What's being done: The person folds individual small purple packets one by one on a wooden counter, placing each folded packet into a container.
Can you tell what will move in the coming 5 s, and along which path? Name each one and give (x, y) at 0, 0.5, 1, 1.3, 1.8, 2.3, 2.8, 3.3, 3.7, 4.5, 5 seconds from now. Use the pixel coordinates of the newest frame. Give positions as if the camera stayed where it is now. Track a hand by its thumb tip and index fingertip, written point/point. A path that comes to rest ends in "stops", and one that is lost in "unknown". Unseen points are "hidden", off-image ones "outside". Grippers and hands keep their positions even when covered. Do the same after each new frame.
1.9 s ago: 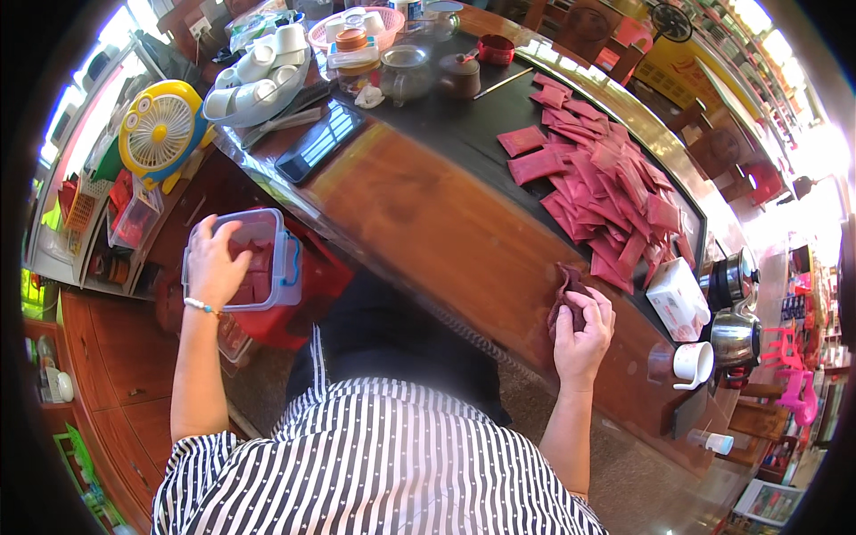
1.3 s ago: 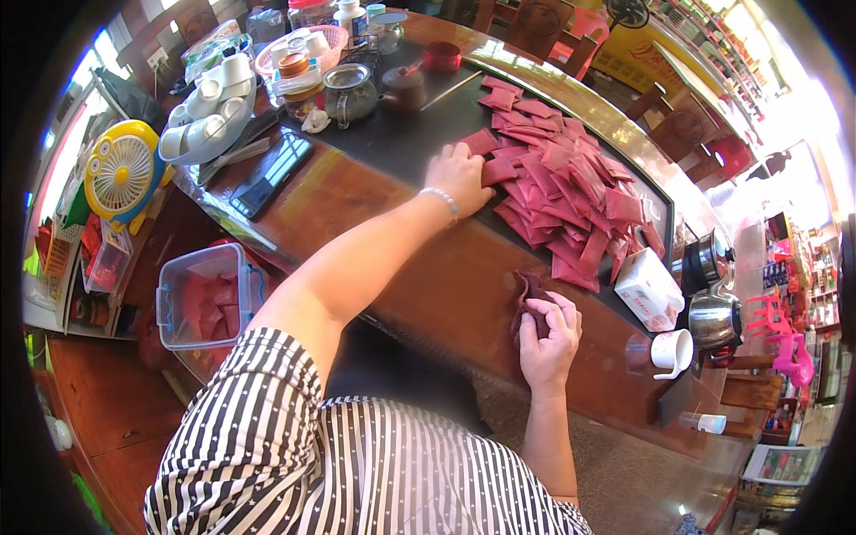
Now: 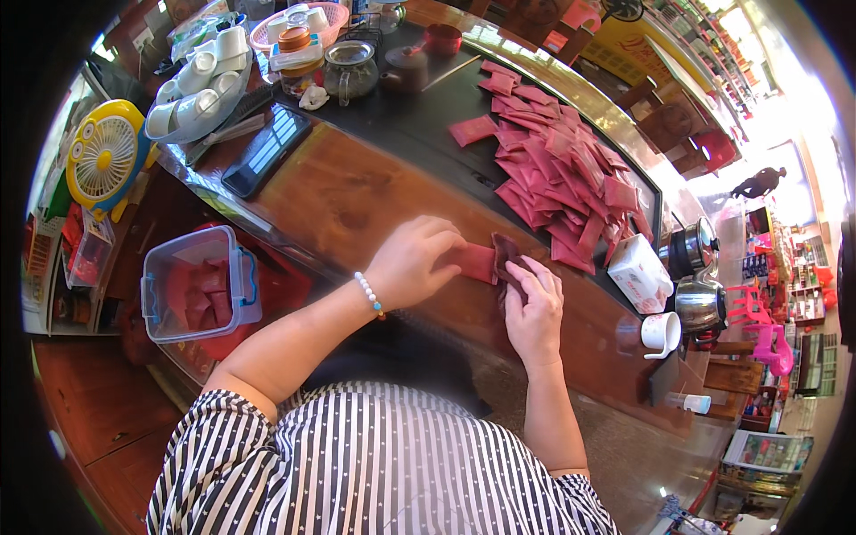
dark maroon cloth: (507, 259) (508, 256) (526, 271) (484, 271) (502, 316) (523, 289) (523, 276) (535, 284) (485, 296) (496, 305) (491, 303)
small purple-red packet: (472, 262) (475, 262) (485, 278) (468, 261) (484, 274) (489, 280) (488, 279) (492, 289) (488, 270) (482, 267) (208, 225)
left hand: (453, 269)/(460, 246) (455, 280)/(458, 259) (465, 268)/(483, 255) (466, 270)/(479, 255) (467, 267)/(484, 252) (455, 291)/(470, 276) (460, 304)/(472, 292) (478, 282)/(498, 259) (467, 281)/(498, 254) (469, 278)/(476, 253) (214, 235)/(204, 211)
right hand: (512, 286)/(511, 264) (517, 279)/(512, 260) (534, 272)/(531, 254) (486, 306)/(479, 278) (509, 333)/(500, 318) (527, 290)/(524, 267) (525, 298)/(524, 275) (541, 291)/(537, 272) (485, 329)/(477, 311) (496, 322)/(490, 312) (497, 326)/(490, 314)

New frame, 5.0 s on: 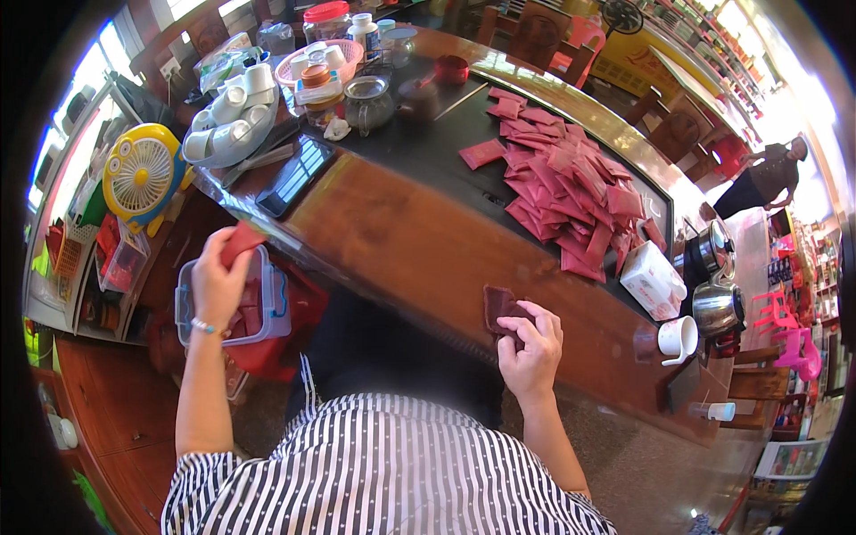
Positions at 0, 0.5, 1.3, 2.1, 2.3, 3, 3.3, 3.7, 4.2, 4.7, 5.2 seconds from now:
dark maroon cloth: (503, 313) (495, 311) (468, 293) (471, 294) (470, 293) (472, 292) stops
bunch of purple-red packets: (511, 108) (511, 108) (524, 121) (502, 147) (495, 154) (484, 175) (492, 174) (489, 144) stops
left hand: (246, 252)/(236, 231) (243, 241)/(238, 214) (560, 133)/(565, 129) (530, 150)/(529, 136) (524, 156)/(523, 141) (503, 172)/(511, 157) (495, 179)/(508, 165) (494, 192)/(510, 177) (493, 194)/(508, 178) (492, 196)/(507, 179) (494, 175)/(508, 156)
right hand: (510, 336)/(503, 323) (508, 334)/(501, 320) (484, 328)/(482, 307) (488, 322)/(482, 305) stops

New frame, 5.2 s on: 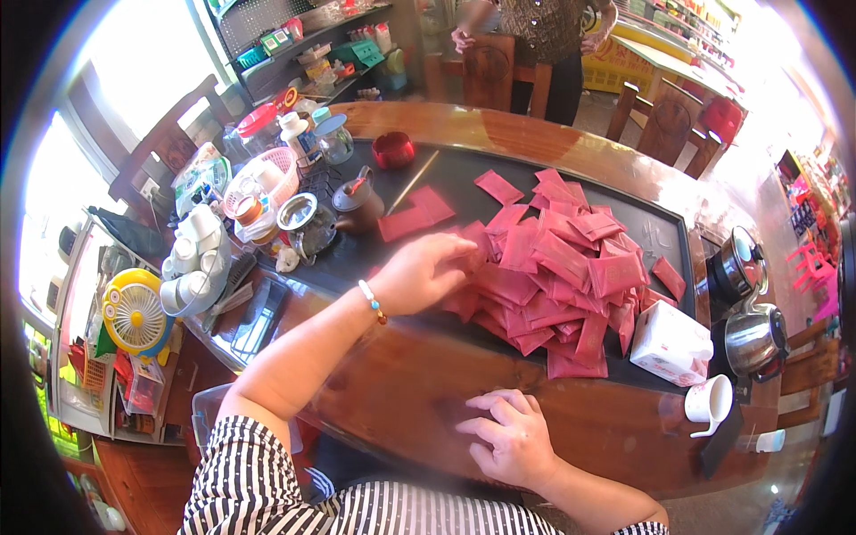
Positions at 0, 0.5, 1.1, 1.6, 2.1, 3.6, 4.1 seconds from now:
dark maroon cloth: (457, 415) (453, 415) (452, 416) (452, 418) hidden (449, 419) (498, 399)
small purple-red packet: (499, 187) (499, 187) (499, 187) (499, 187) (499, 187) (331, 104) (448, 401)
left hand: (456, 274)/(468, 245) (301, 118)/(304, 124) (299, 129)/(289, 116) (298, 134)/(292, 122) (299, 128)/(299, 126) (343, 116)/(335, 108) (444, 413)/(462, 366)

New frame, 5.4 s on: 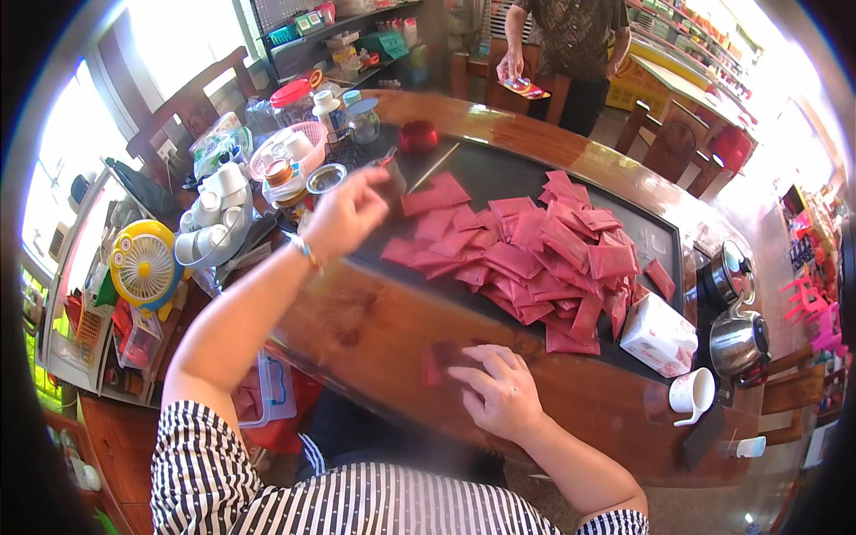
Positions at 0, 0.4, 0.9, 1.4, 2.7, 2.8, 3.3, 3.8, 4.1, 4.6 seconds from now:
dark maroon cloth: (457, 361) (449, 366) (459, 366) (446, 373) (480, 368) (493, 366) (490, 360) (514, 366) (458, 366) (496, 388)
small purple-red packet: (436, 365) (436, 365) (436, 365) (436, 365) (447, 371) (455, 370) (455, 376) (462, 389) (462, 380) (460, 364)
left hand: (380, 207)/(382, 175) (317, 121)/(314, 93) (314, 120)/(321, 92) (310, 118)/(317, 94) (429, 372)/(440, 352) (429, 371)/(440, 351) (432, 380)/(442, 364) (439, 384)/(454, 366) (440, 382)/(445, 362) (438, 371)/(446, 362)
right hand: (470, 390)/(456, 372) (464, 395)/(452, 377) (463, 399)/(453, 380) (458, 402)/(447, 385) (494, 390)/(488, 378) (504, 386)/(499, 375) (503, 387)/(493, 367) (523, 374)/(516, 355) (465, 398)/(455, 368) (505, 411)/(495, 393)

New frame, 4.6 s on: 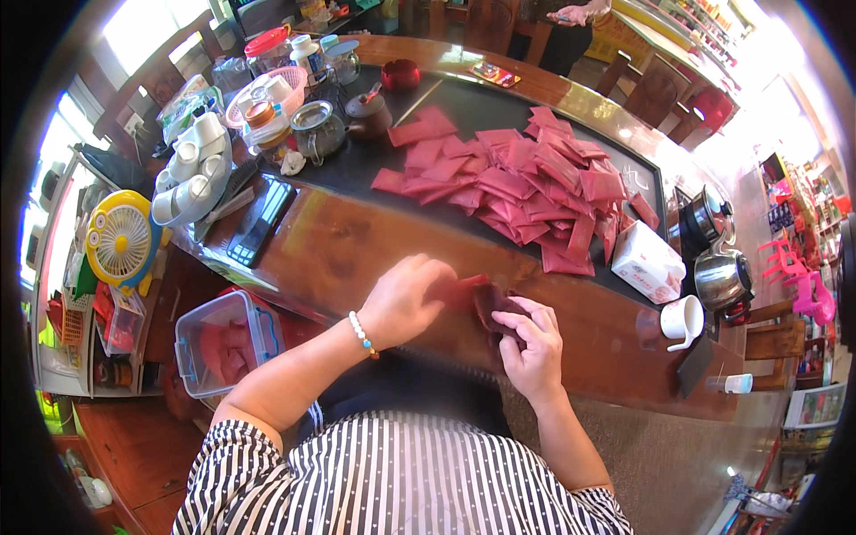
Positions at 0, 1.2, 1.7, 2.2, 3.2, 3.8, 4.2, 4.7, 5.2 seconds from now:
dark maroon cloth: (498, 312) (513, 324) (519, 329) (526, 322) (509, 297) (488, 275) (488, 310) (491, 320) (495, 320)
small purple-red packet: (461, 288) (443, 299) (443, 299) (446, 297) (456, 285) (463, 307) (454, 311) (426, 206) (292, 27)
left hand: (439, 297)/(447, 287) (314, 65)/(306, 51) (328, 63)/(323, 61) (420, 304)/(428, 287) (440, 317)/(449, 297) (447, 304)/(461, 290) (450, 321)/(466, 289) (402, 221)/(436, 188) (284, 51)/(301, 26)
right hand: (508, 335)/(498, 316) (527, 353)/(516, 336) (532, 363)/(523, 340) (541, 344)/(532, 327) (521, 304)/(514, 278) (502, 293)/(492, 268) (501, 331)/(490, 325) (511, 346)/(496, 333) (504, 352)/(495, 338)

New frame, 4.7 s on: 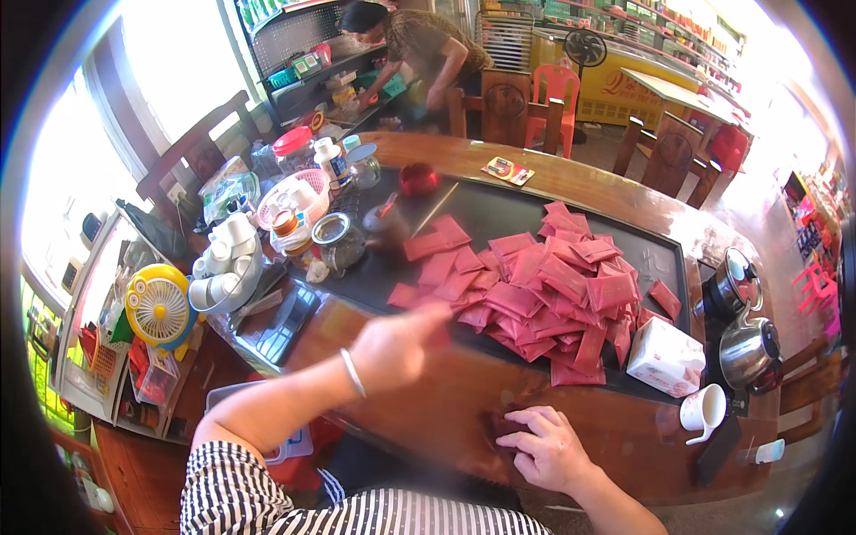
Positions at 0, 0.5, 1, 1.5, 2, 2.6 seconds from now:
small purple-red packet: (435, 325) (311, 132) hidden hidden hidden hidden
left hand: (413, 339)/(444, 308) (307, 157)/(321, 130) (295, 175)/(313, 140) (304, 172)/(321, 139) (303, 173)/(320, 140) (298, 173)/(314, 144)
right hand: (519, 453)/(504, 442) (510, 460)/(501, 447) (507, 469)/(498, 453) stops

